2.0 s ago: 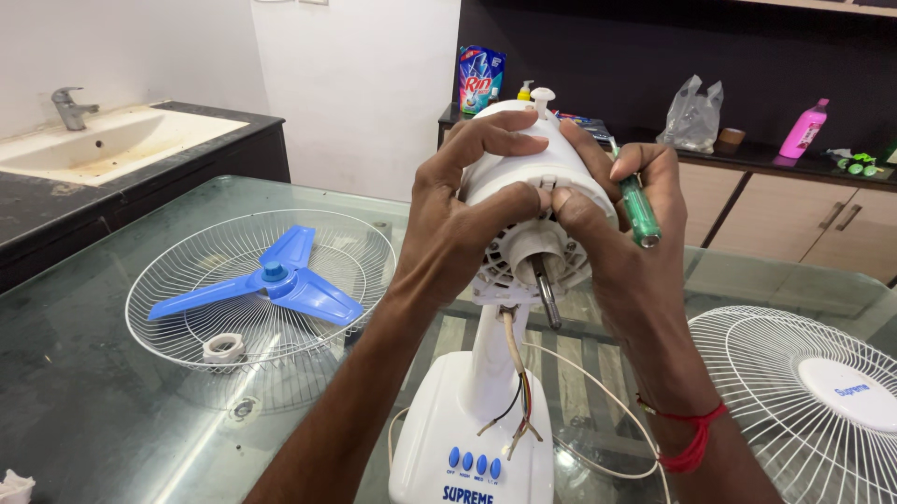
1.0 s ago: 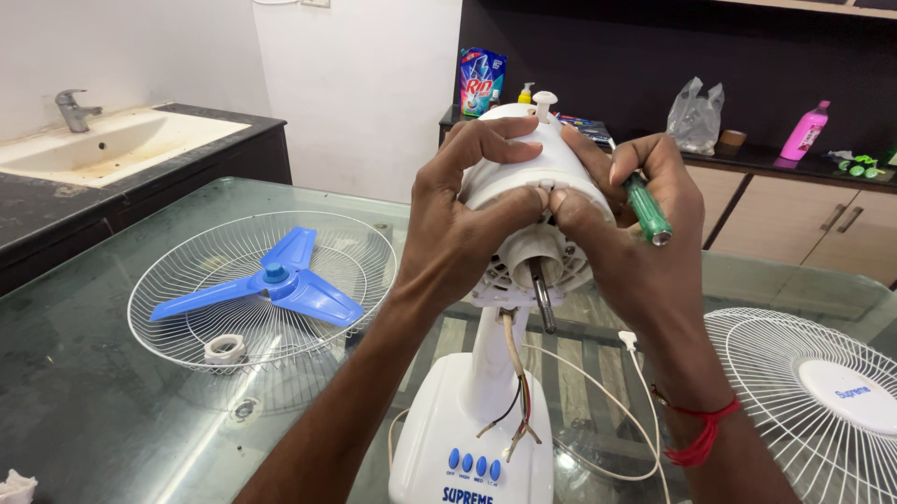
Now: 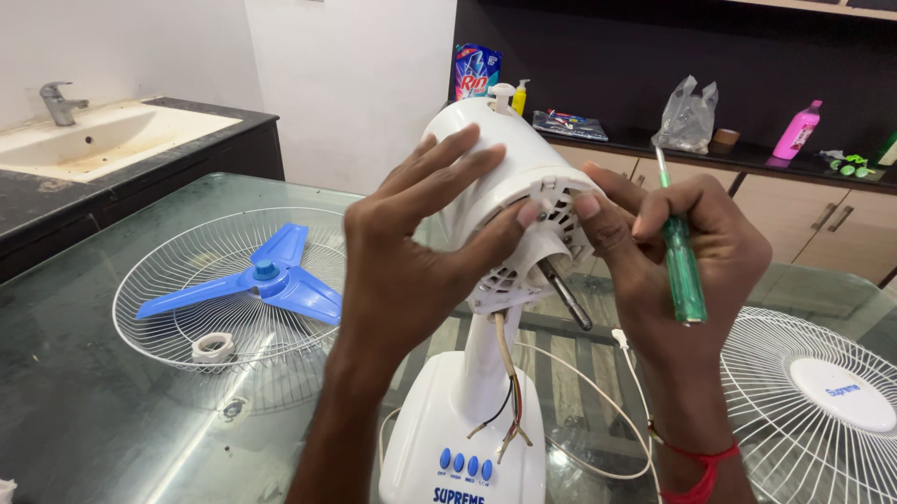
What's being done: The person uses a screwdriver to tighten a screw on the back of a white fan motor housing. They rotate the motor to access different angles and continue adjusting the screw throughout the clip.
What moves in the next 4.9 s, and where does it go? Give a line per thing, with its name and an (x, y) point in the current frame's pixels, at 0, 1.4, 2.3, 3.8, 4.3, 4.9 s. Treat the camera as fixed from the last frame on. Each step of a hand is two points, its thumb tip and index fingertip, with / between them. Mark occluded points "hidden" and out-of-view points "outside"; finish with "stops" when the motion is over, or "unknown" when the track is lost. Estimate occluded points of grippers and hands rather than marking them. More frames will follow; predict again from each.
white table fan motor housing: (512, 193) (487, 204) (503, 199) stops
green-handled screwdriver: (677, 245) (621, 392) (619, 291) (620, 278) stops
left hand: (525, 216)/(496, 152) (487, 299)/(463, 203) (474, 290)/(416, 156) (469, 294)/(427, 166) (468, 285)/(425, 162) (477, 298)/(425, 158)
right hand: (595, 197)/(627, 228) (549, 312)/(589, 343) (496, 279)/(610, 238) (493, 266)/(603, 239) (493, 265)/(598, 244) (496, 273)/(600, 245)

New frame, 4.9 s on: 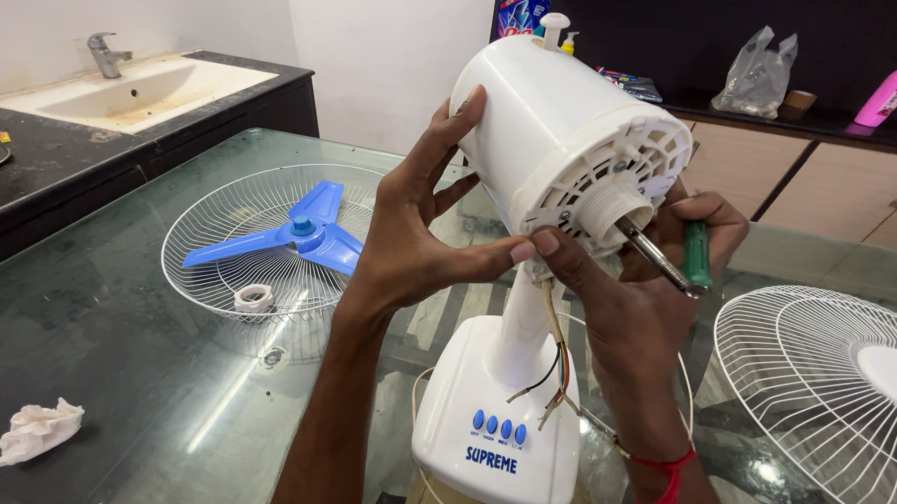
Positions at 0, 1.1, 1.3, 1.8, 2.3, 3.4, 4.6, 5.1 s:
white table fan motor housing: (568, 146) (583, 145) (585, 145) stops
green-handled screwdriver: (695, 246) (668, 255) (661, 248) (664, 245) (667, 243) (662, 244) (670, 237) (666, 236)
left hand: (527, 260)/(479, 103) (520, 281)/(482, 118) (523, 284)/(481, 118) (525, 282)/(478, 114) stops
right hand: (550, 233)/(671, 208) (541, 269)/(650, 219) (539, 269)/(642, 211) (543, 268)/(639, 210) (543, 268)/(642, 208) (542, 262)/(640, 202) (546, 263)/(645, 190) (537, 269)/(641, 196)

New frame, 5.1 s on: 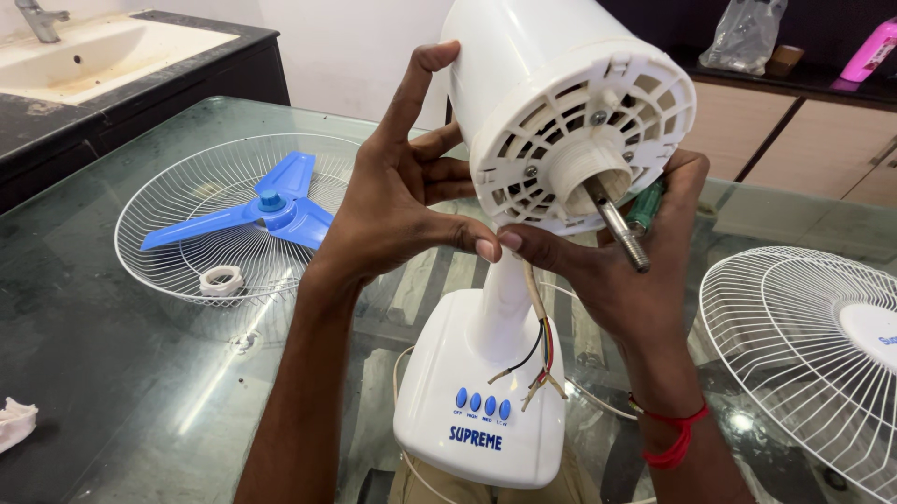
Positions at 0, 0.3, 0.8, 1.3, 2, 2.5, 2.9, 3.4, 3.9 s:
white table fan motor housing: (565, 101) (563, 105) (559, 105) (559, 113) (556, 113) (556, 103) (554, 105) (550, 112) (550, 112)
green-handled screwdriver: (648, 202) (655, 206) (721, 229) (787, 252) (763, 262) (737, 190) (731, 196) (801, 249) (607, 300)
left hand: (498, 255)/(435, 44) (513, 250)/(438, 42) (501, 251)/(446, 43) (485, 240)/(469, 64) (499, 165)/(469, 102) (545, 199)/(469, 133) (536, 192)/(457, 134) (495, 258)/(461, 140) (487, 324)/(463, 276)
right hand: (507, 243)/(621, 156) (528, 235)/(622, 148) (612, 222)/(677, 218) (675, 184)/(723, 208) (652, 189)/(708, 202) (631, 188)/(727, 141) (615, 177)/(716, 137) (678, 203)/(705, 218) (558, 317)/(545, 276)

